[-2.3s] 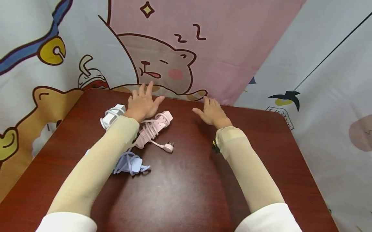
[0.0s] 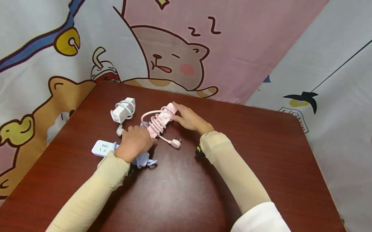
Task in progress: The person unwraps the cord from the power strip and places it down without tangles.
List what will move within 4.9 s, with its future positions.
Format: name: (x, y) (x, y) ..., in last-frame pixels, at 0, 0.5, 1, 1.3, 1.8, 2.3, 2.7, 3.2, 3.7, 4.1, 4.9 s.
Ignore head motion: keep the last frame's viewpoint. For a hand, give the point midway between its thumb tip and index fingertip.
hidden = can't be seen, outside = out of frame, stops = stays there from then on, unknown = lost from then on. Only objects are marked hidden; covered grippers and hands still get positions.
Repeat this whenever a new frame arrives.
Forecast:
pink power strip with cord: (161, 121) (164, 121) (175, 117) (186, 111) (212, 98) (224, 96) (222, 96) (227, 102) (226, 110) (226, 111) (230, 111)
left hand: (152, 137) (154, 135) (164, 127) (174, 119) (196, 105) (207, 96) (204, 94) (209, 99) (217, 107) (218, 108) (215, 108)
right hand: (176, 109) (179, 111) (194, 111) (208, 107) (235, 97) (247, 99) (245, 100) (245, 98) (228, 103) (224, 106) (244, 98)

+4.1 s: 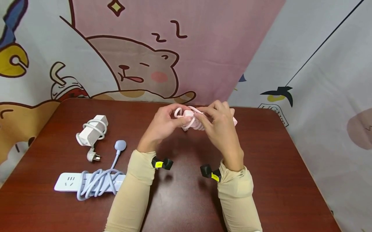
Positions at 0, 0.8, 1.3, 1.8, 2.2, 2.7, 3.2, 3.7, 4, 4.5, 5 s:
pink power strip with cord: (199, 121) (202, 121) (201, 114) (194, 111) (198, 118) (194, 114) (187, 110) (178, 106) (174, 105) stops
left hand: (194, 116) (191, 116) (184, 110) (177, 107) (179, 111) (175, 108) (166, 105) (157, 102) (153, 101) stops
right hand: (199, 113) (218, 104) (237, 96) (239, 96) (245, 94) (233, 102) (233, 106) (229, 112) (224, 113) (221, 114) (222, 111)

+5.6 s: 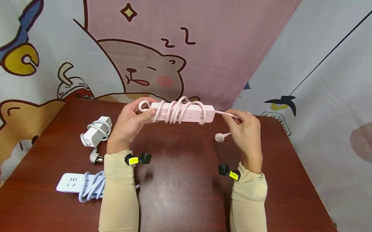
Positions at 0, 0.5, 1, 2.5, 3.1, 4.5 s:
right hand: (229, 114) (233, 112) (235, 109) (224, 115) (214, 110) (204, 119)

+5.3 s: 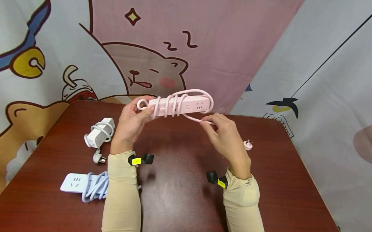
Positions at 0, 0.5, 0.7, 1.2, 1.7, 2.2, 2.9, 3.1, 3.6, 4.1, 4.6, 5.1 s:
pink power strip with cord: (179, 106) (178, 102) (177, 101) (174, 99) (174, 100) (177, 106) (182, 113) (184, 116) (185, 118) stops
left hand: (158, 103) (157, 101) (155, 100) (151, 99) (151, 99) (155, 102) (159, 105) (160, 107) (162, 108) (164, 111) stops
right hand: (205, 123) (205, 126) (210, 125) (217, 123) (236, 122) (246, 116) (240, 119) (240, 111) (224, 108) (220, 113) (225, 113) (227, 113)

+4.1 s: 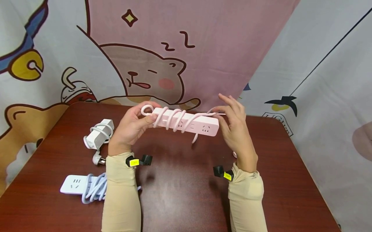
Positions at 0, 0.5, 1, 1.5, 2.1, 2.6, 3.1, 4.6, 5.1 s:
pink power strip with cord: (185, 122) (185, 121) (185, 120) (182, 116) (178, 111) (177, 109) (177, 109) (182, 116) (183, 118)
left hand: (163, 112) (163, 112) (164, 111) (162, 109) (157, 105) (154, 103) (155, 102) (160, 106) (161, 108)
right hand: (218, 113) (223, 112) (225, 112) (223, 116) (220, 121) (217, 126) (214, 128) (221, 119) (224, 116)

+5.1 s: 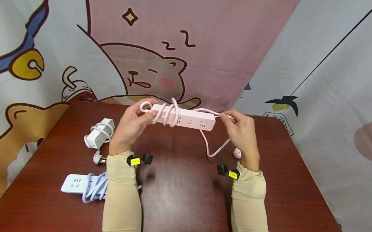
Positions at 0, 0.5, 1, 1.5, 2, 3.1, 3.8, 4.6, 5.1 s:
pink power strip with cord: (183, 117) (183, 118) (183, 116) (181, 113) (179, 110) (172, 99) (172, 97) (180, 108) (181, 111)
left hand: (161, 108) (163, 108) (163, 107) (161, 106) (160, 104) (151, 97) (150, 97) (159, 102) (159, 104)
right hand: (225, 116) (228, 112) (230, 110) (231, 113) (231, 121) (235, 135) (236, 129) (243, 119) (242, 122)

